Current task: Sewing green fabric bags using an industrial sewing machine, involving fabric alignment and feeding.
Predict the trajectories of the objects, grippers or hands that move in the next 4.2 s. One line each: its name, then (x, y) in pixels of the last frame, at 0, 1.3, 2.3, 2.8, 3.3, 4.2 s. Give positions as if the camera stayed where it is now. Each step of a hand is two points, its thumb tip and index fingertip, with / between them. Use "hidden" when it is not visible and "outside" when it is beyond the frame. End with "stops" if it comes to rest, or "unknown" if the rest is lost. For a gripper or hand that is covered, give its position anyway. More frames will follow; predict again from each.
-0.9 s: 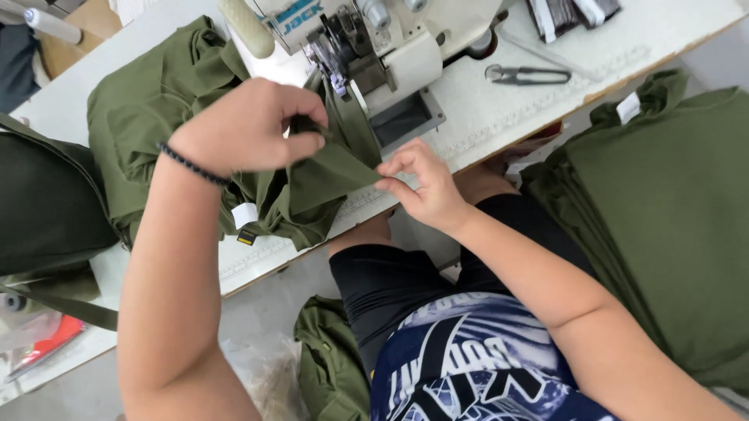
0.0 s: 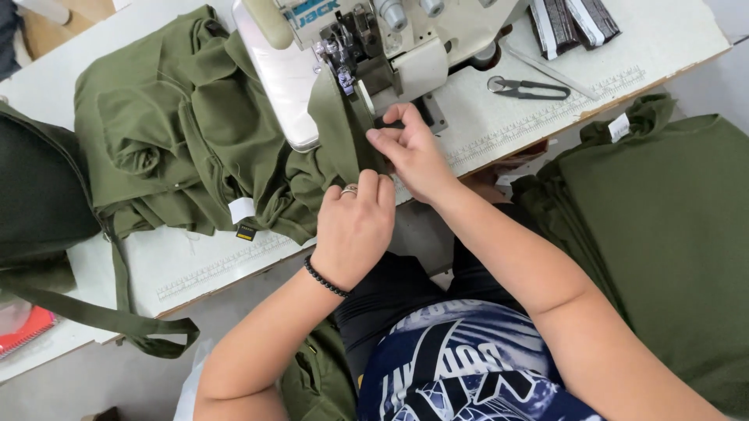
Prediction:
olive green fabric piece with white and black labels: (293, 170) (282, 164) (253, 162) (253, 149) (269, 164) (264, 161)
left hand: (371, 193)/(378, 183) (370, 164)/(376, 171) (354, 111)/(337, 112) (364, 124)/(355, 126) (370, 143)/(374, 151) (362, 121)/(364, 125)
right hand: (376, 131)/(388, 121) (375, 127)/(393, 120) (369, 111)/(363, 83) (371, 98)/(364, 97) (371, 118)/(365, 107) (404, 130)/(402, 120)

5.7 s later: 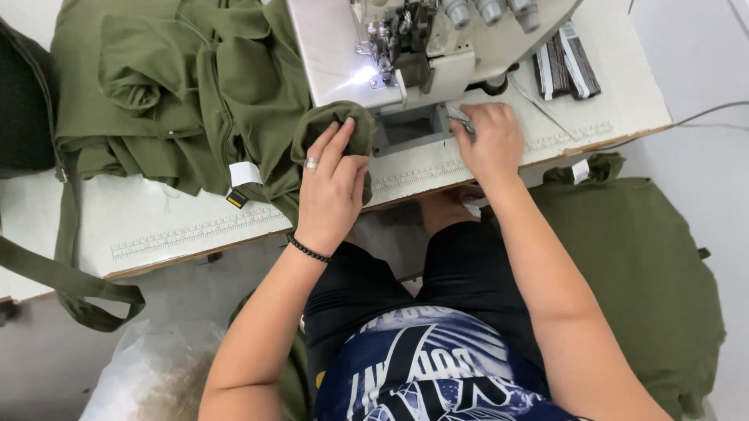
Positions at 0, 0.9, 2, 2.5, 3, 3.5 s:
olive green fabric piece with white and black labels: (281, 123) (293, 138) (294, 154) (294, 162) (298, 162) hidden
black thread snips: (463, 119) (490, 123) stops
left hand: (363, 162)/(361, 164) (326, 171)/(330, 167) (338, 197)/(335, 195) (323, 201)/(337, 214) (328, 204)/(339, 216) unknown
right hand: (454, 118)/(462, 107) (358, 193)/(371, 181) (368, 183)/(353, 187) (365, 207)/(386, 167) (355, 220)/(367, 187) (339, 248)/(384, 174)

